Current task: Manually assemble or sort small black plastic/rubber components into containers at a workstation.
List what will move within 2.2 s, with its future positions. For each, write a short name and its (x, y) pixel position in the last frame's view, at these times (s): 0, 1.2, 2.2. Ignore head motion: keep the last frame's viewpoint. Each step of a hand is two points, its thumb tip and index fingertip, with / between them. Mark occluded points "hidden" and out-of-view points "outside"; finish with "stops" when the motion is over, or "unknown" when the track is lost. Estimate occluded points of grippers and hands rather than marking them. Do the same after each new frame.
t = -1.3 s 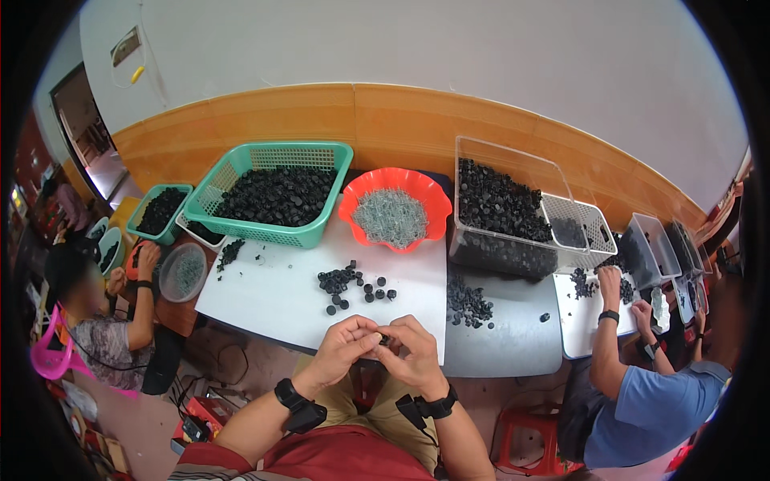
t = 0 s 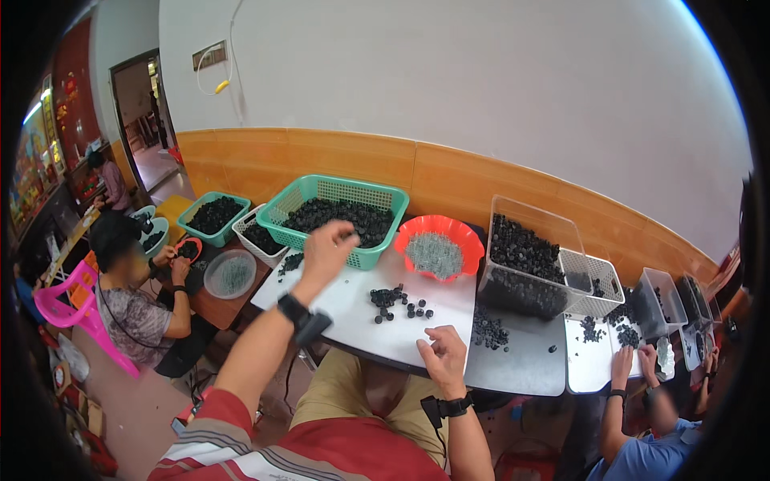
left hand: (355, 243)/(350, 232) (388, 320)/(390, 310) (405, 334)/(408, 325)
right hand: (419, 343)/(426, 333) (418, 339)/(423, 333) (430, 321)/(436, 308)

